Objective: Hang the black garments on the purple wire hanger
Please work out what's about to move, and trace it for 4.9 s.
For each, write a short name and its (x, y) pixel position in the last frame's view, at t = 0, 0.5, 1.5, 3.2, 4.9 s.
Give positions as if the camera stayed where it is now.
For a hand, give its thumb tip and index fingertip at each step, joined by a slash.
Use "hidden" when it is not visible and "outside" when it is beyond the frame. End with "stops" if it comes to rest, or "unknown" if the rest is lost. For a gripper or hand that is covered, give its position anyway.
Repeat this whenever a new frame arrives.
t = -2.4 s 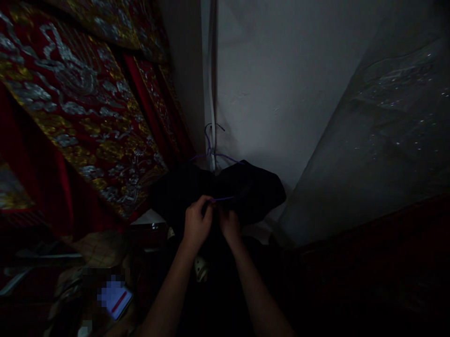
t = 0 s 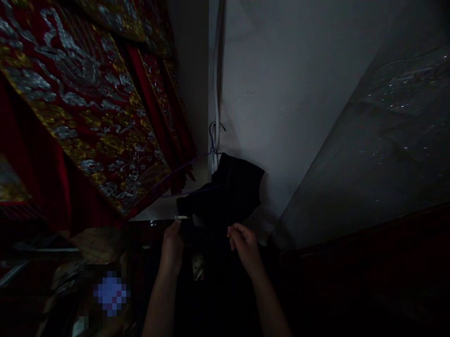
black garment: (221, 208) (222, 247) (212, 220) (229, 208) (213, 196)
purple wire hanger: (204, 168) (204, 168) (204, 168) (210, 156) (219, 157)
left hand: (182, 220)/(185, 221) (213, 223)/(216, 219) (172, 201)/(169, 210) (184, 167)/(185, 165) (196, 214)/(190, 208)
right hand: (228, 225)/(229, 238) (224, 229)/(215, 231) (240, 186)/(248, 196) (275, 170)/(261, 173) (247, 195)/(253, 164)

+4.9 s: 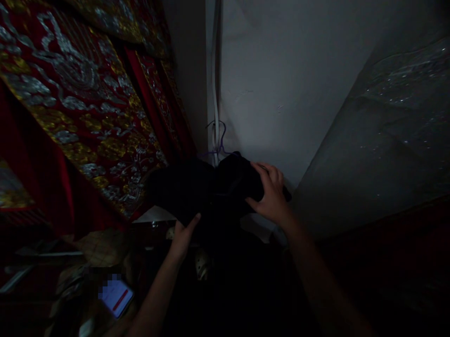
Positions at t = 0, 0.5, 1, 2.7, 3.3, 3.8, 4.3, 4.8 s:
black garment: (214, 197) (207, 205) (207, 208) (207, 208) (227, 232) (236, 235) (220, 227) (224, 222)
right hand: (248, 194)/(254, 163) (219, 227)/(219, 239) (223, 234)/(224, 243) (217, 230)/(219, 244) (220, 227)/(222, 217) (243, 185)/(236, 179) (243, 186)/(245, 192) (249, 190)/(249, 195)

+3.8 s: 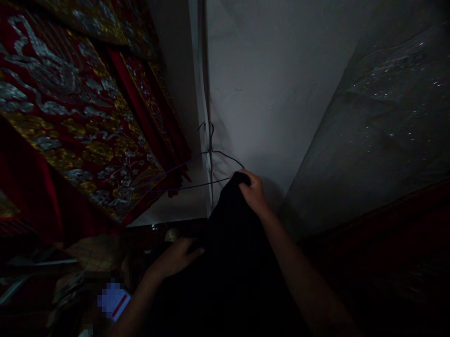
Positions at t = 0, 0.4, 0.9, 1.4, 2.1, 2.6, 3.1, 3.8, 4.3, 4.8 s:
black garment: (231, 234) (215, 226) (219, 222) (212, 220) (231, 214) (238, 214) (248, 207) (208, 242) (216, 192) (217, 198)
purple wire hanger: (205, 168) (205, 168) (205, 168) (222, 168) (211, 159) (214, 156) (234, 138) (176, 199) (208, 157) (209, 158)
left hand: (205, 249)/(209, 246) (172, 220)/(172, 226) (172, 197)/(167, 204) (177, 174)/(182, 168) (179, 163)/(181, 161) (189, 167)/(191, 159) (181, 155)/(184, 150) (176, 194)/(176, 185) (205, 209)/(209, 188) (215, 225)/(213, 230)
right hand: (236, 184)/(229, 178) (237, 185)/(239, 191) (243, 188)/(243, 194) (237, 194)/(234, 198) (253, 167)/(251, 176) unknown

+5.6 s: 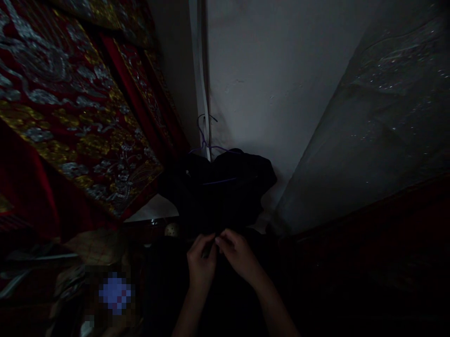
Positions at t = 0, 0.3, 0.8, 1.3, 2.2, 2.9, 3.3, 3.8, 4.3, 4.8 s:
black garment: (214, 198) (216, 199) (216, 198) (210, 187) (194, 205) (211, 239) (214, 223) (204, 215) (207, 212) (223, 200)
left hand: (215, 242)/(218, 238) (218, 243)/(218, 242) (215, 241)/(215, 240) (215, 206)/(210, 192) (153, 199)/(155, 205) (208, 217)/(217, 208) (190, 244)/(193, 242) (162, 197)/(161, 204) (173, 168)/(181, 161) (168, 163)/(170, 157)
right hand: (217, 238)/(219, 245) (219, 236)/(223, 246) (216, 221)/(217, 233) (216, 162)/(217, 174) (209, 212)/(210, 224) (207, 230)/(201, 228) (218, 180)/(213, 174) (225, 183)/(230, 192) (238, 178)/(235, 172) (263, 163)/(261, 166)

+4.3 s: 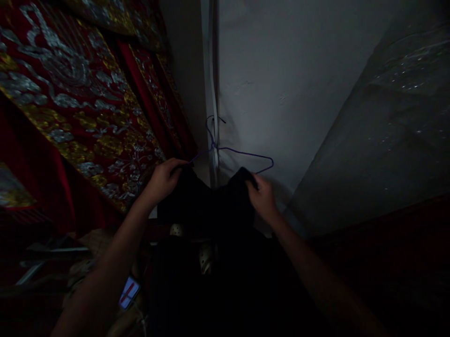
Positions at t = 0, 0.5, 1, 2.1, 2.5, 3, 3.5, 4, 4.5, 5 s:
black garment: (214, 213) (231, 201) (230, 199) (216, 208) (215, 194) (218, 198) (220, 198) (226, 199) stops
purple wire hanger: (217, 163) (217, 154) (209, 151) (234, 170) (220, 156) (225, 155) stops
left hand: (181, 169)/(189, 162) (176, 163)/(179, 158) (175, 170)/(179, 168) (194, 187)/(207, 191) (200, 206)/(193, 200) (206, 218)/(207, 218) unknown
right hand: (246, 179)/(243, 174) (272, 165)/(270, 168) unknown

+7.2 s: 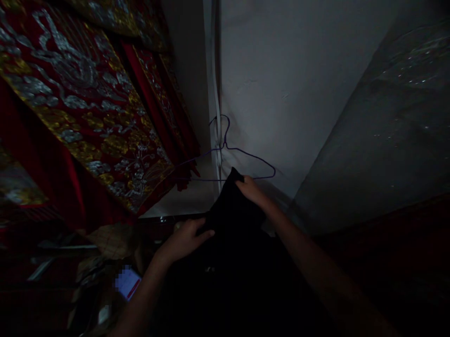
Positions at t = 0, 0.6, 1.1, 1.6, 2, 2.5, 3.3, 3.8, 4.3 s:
black garment: (232, 225) (229, 221) (245, 207) (243, 204) (257, 197) (199, 234) (228, 191) (228, 196) (230, 199)
purple wire hanger: (224, 162) (238, 165) (224, 158) (222, 157) (253, 139) (182, 197) (220, 155) (220, 162) (220, 162)
left hand: (212, 233)/(215, 233) (193, 180)/(198, 176) (188, 166)/(191, 164) (185, 169)/(185, 171) (199, 153)/(202, 146) (194, 205)/(198, 198) (195, 194)/(191, 189) (223, 215)/(210, 204) (212, 220)/(207, 223)
right hand: (238, 182)/(233, 179) (251, 191)/(251, 196) (291, 168)/(289, 164) (286, 161)/(274, 168) (302, 171)/(297, 177) (246, 204)/(242, 194) (291, 162)/(283, 162) (290, 178)/(279, 177) (289, 185)/(284, 182)

